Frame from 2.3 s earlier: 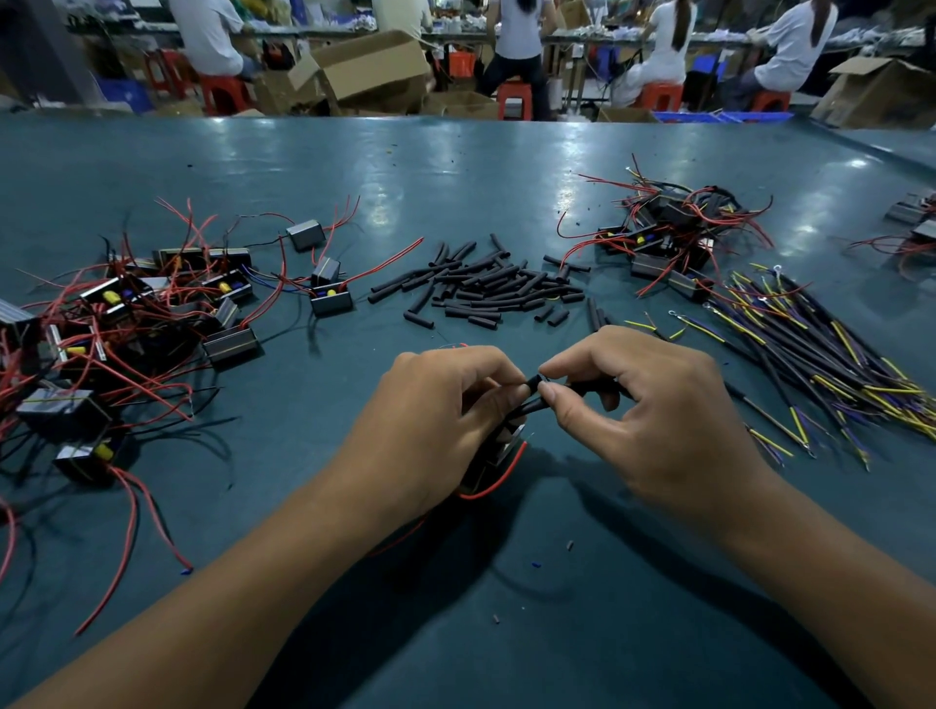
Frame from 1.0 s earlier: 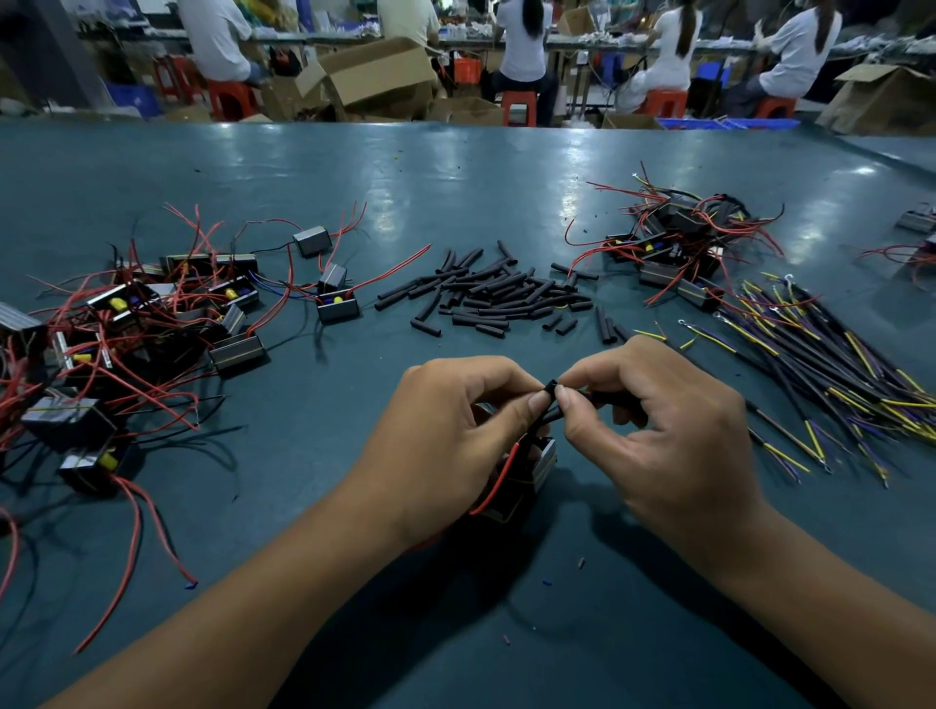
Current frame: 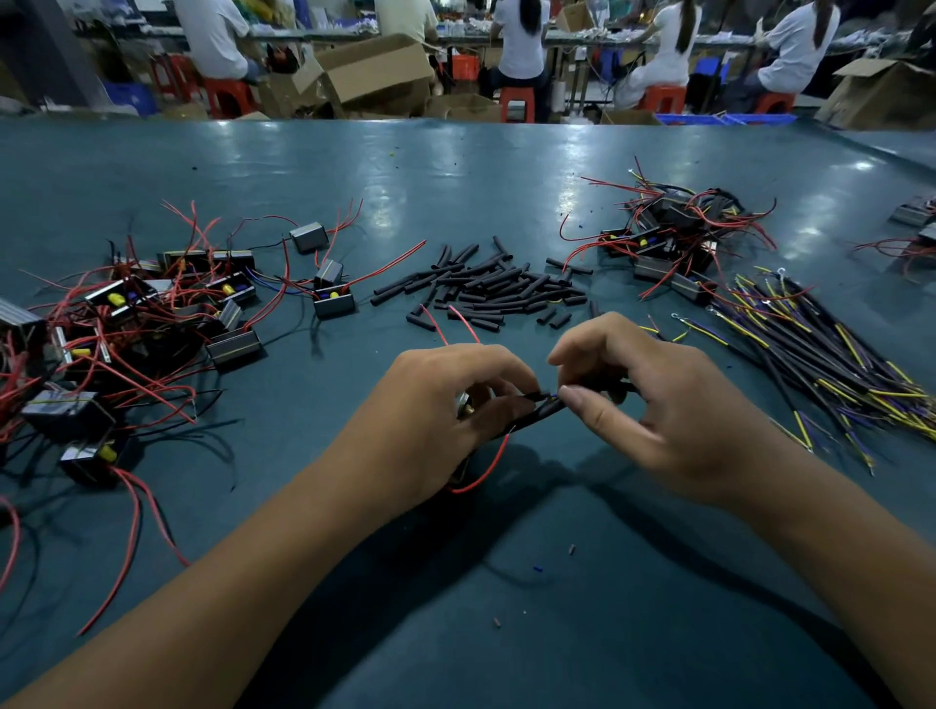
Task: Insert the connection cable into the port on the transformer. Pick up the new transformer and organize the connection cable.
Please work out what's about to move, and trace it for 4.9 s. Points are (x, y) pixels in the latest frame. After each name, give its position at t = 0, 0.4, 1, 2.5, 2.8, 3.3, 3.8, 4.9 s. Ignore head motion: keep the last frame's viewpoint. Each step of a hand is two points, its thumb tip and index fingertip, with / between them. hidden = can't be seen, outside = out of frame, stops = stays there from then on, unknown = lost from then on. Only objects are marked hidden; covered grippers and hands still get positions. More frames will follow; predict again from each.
black transformer assembly with sleeved cable: (480, 424) (479, 412) (485, 404) (660, 175) (656, 229) stops
small black transformer with red wires: (233, 349) (233, 349) (233, 349) (233, 349) (233, 349) (238, 351) (287, 327) (341, 430)
small black transformer with red wires: hidden hidden hidden hidden hidden hidden (329, 292) (571, 428)
left hand: (520, 405)/(528, 393) (524, 403)/(525, 397) (534, 401)/(526, 402) (484, 334)/(503, 324) (508, 363)/(517, 366) (258, 323)/(234, 307) (294, 337)/(268, 325) (372, 454)/(365, 419)
right hand: (565, 389)/(555, 364) (546, 394)/(563, 375) (559, 388)/(561, 391) (692, 100)/(709, 120) (725, 96)/(724, 116) (484, 402)/(476, 392) (495, 399)/(481, 388) (585, 424)/(604, 426)

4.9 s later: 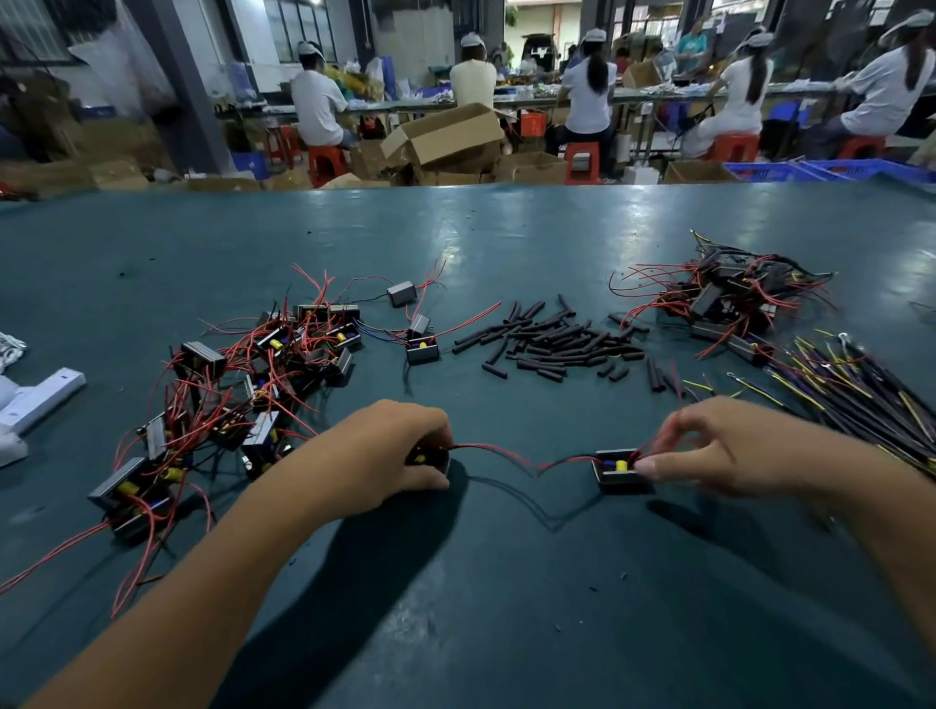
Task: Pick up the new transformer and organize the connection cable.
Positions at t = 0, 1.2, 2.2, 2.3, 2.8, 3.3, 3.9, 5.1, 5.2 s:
small black transformer with red wires: (427, 458) (504, 444) hidden hidden hidden hidden hidden hidden hidden
small black transformer with red wires: (622, 471) (623, 465) (605, 468) (606, 467) (609, 472) (614, 475) (602, 492) (558, 496) (555, 498)
left hand: (452, 479)/(447, 450) (554, 467)/(544, 473) (568, 413)/(555, 417) (568, 422)/(556, 419) (585, 426)/(591, 430) (592, 427)/(597, 430) (590, 438)/(595, 448) (584, 427)/(594, 445) (584, 427)/(594, 445)
right hand: (633, 468)/(653, 472) (583, 482)/(586, 468) (563, 489)/(564, 450) (575, 521)/(561, 445) (576, 425)/(573, 411) (591, 401)/(590, 406) (598, 406)/(602, 413) (608, 415)/(605, 419) (605, 413)/(604, 425)

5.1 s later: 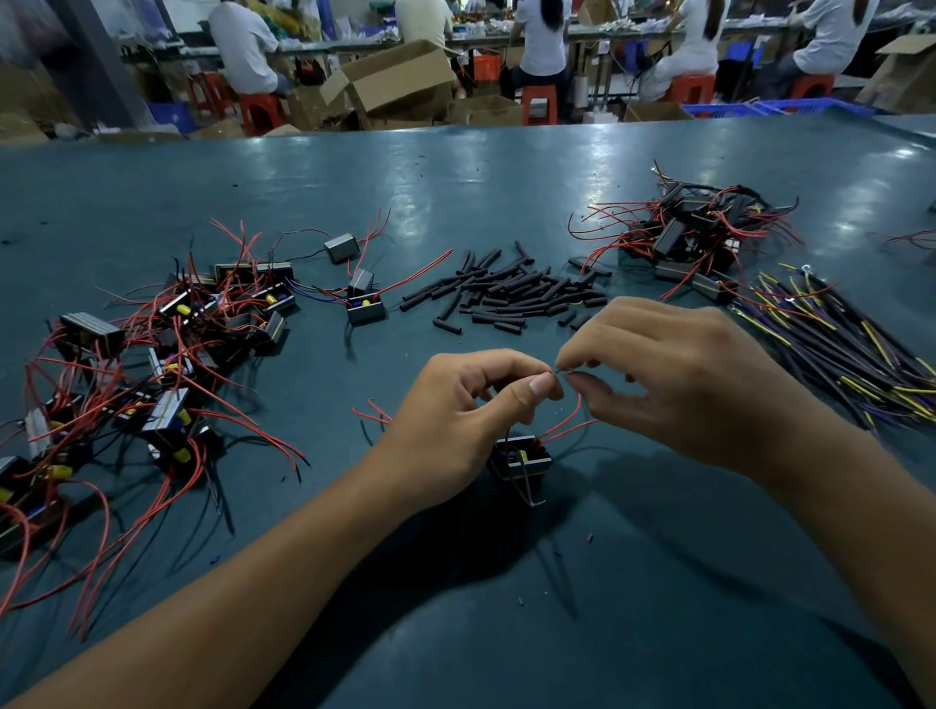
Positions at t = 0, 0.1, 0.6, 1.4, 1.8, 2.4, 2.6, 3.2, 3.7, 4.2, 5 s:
small black transformer with red wires: (521, 458) (517, 461) (519, 461) (513, 464) (510, 466) (503, 448) (520, 456) (514, 460) (515, 462) (514, 475) (530, 444)
left hand: (547, 378)/(559, 397) (547, 378)/(559, 397) (554, 387)/(557, 394) (542, 379)/(549, 400) (540, 380)/(547, 398) (507, 342)/(516, 328) (540, 390)/(533, 364) (554, 386)/(565, 385) (556, 395)/(564, 390) (472, 504)/(502, 447) (520, 468)/(511, 414)
right hand: (573, 363)/(570, 367) (570, 360)/(570, 374) (563, 373)/(574, 404) (560, 371)/(568, 378) (635, 271)/(637, 275) (525, 404)/(535, 401) (542, 371)/(548, 373) (566, 350)/(555, 347) (569, 349)/(564, 358) (538, 481)/(508, 425) (527, 453)/(507, 418)

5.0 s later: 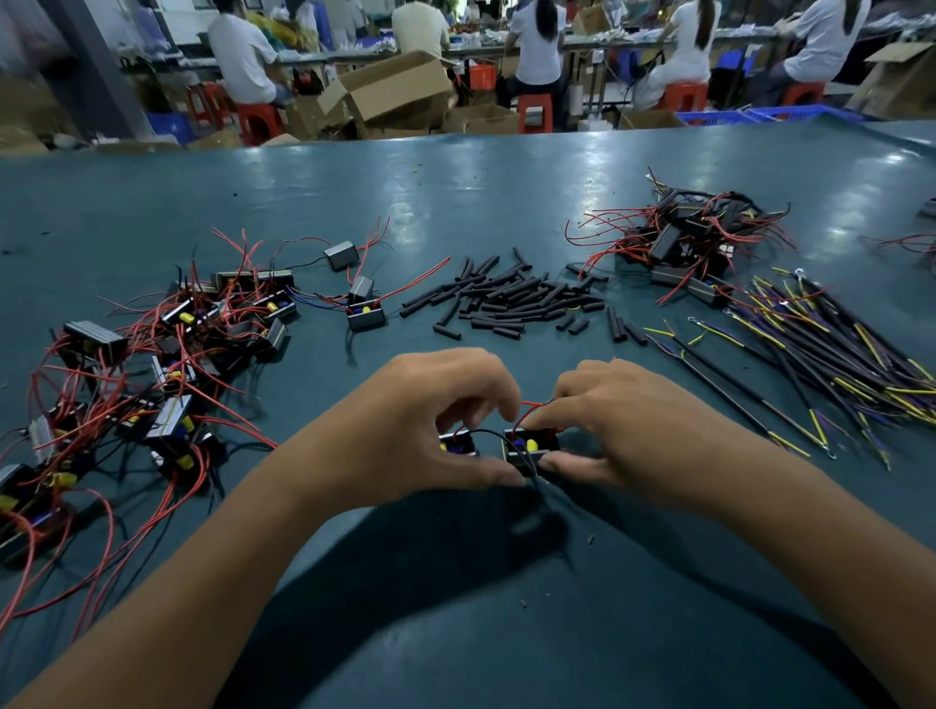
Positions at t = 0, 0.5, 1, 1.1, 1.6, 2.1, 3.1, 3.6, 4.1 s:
black heat-shrink tube: hidden hidden hidden hidden hidden (574, 300) (561, 332) (557, 350) (546, 376)
left hand: (522, 471)/(512, 418) (542, 403)/(533, 420) (541, 388)/(520, 422) (536, 382)/(519, 416) (534, 378)/(517, 416) (543, 384)/(521, 416) (549, 390)/(525, 414) (556, 406)/(531, 421) (529, 424)/(517, 384)
right hand: (528, 456)/(508, 422) (539, 466)/(516, 426) (514, 308)/(517, 303) (508, 315)/(514, 309) (510, 296)/(518, 293) (593, 279)/(573, 285) (556, 301)/(568, 330) (540, 324)/(569, 347) (524, 372)/(551, 373)

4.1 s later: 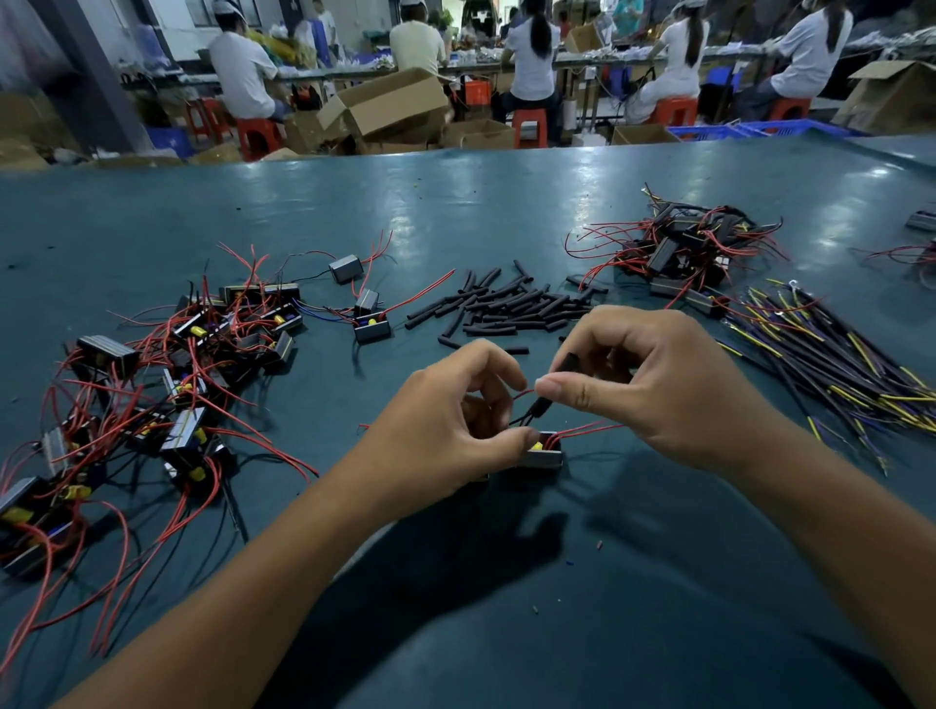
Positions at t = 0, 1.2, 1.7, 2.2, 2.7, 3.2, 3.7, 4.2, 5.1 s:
small black transformer with red wires: hidden (465, 448) (465, 462) (468, 469) (472, 469) (477, 473) (481, 467) (479, 465) (491, 462)
black heat-shrink tube: (553, 389) (529, 403) (531, 412) (518, 407) (540, 402) (534, 413) (550, 406) (544, 403) (536, 417)
left hand: (536, 435)/(524, 397) (501, 479)/(474, 441) (518, 393)/(536, 378) (509, 369)/(517, 388) (503, 376)/(511, 386) (505, 371)/(524, 398) (520, 381)/(518, 389) (520, 383)/(521, 382) (523, 375)/(532, 390)
right hand: (532, 385)/(557, 385) (509, 408)/(523, 430) (506, 434)/(524, 443) (496, 429)/(526, 446) (521, 439)/(523, 440) (522, 452)/(533, 454) (526, 444)/(528, 441) (521, 443)/(531, 441) (601, 315)/(600, 321)

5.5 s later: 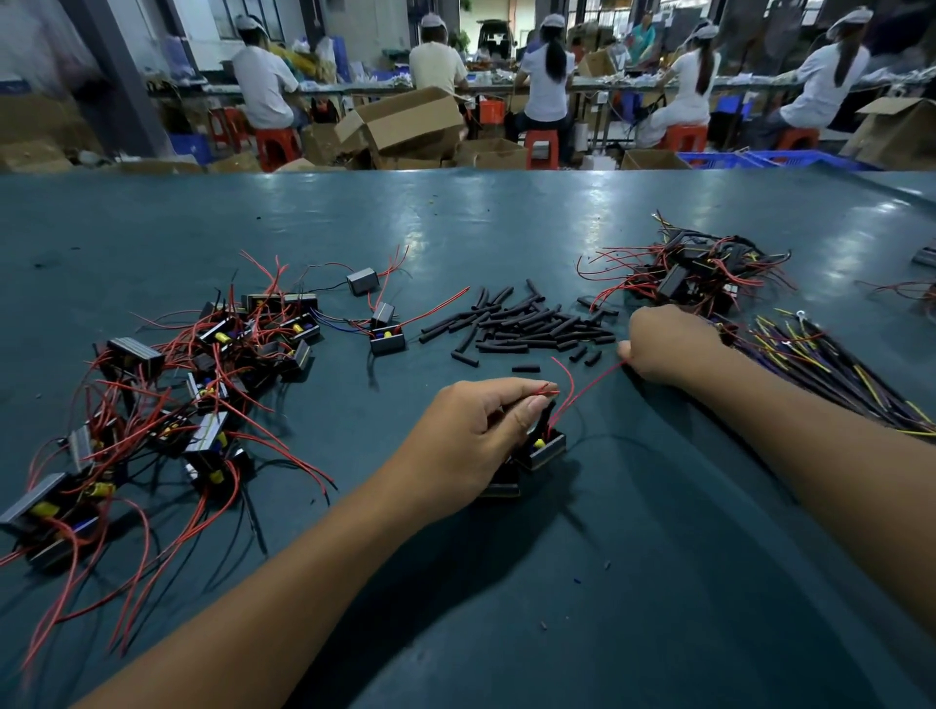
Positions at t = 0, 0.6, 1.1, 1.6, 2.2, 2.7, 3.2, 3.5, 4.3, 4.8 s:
small black transformer with red wires: (502, 482) (503, 482) (510, 478) (513, 476) (525, 486) (527, 488) (526, 486) (527, 487) (541, 479) (547, 477)
small black transformer with red wires: (544, 447) (548, 451) (560, 451) (573, 480) (582, 482) (583, 482) (581, 478) (580, 475) (581, 476) (591, 483)
black heat-shrink tube: (544, 418) (564, 427) (582, 432) (590, 469) (591, 469) (589, 466) (588, 463) (588, 463) hidden hidden
left hand: (533, 401)/(549, 390) (534, 402)/(545, 408) (543, 407)/(524, 409) (527, 388)/(520, 395) (517, 400)/(519, 413) (517, 405)/(519, 420) (521, 406)/(521, 423) (523, 408)/(522, 425) (543, 384)/(520, 399) (510, 385)/(513, 393)
right hand: (619, 342)/(648, 347) (601, 356)/(597, 358) (560, 416)/(563, 411) (535, 412)/(532, 408) (543, 401)/(537, 403) (542, 395)/(533, 399) (541, 392)/(535, 398) (541, 393)/(538, 396) (530, 411)/(531, 414) (534, 415)/(534, 419)

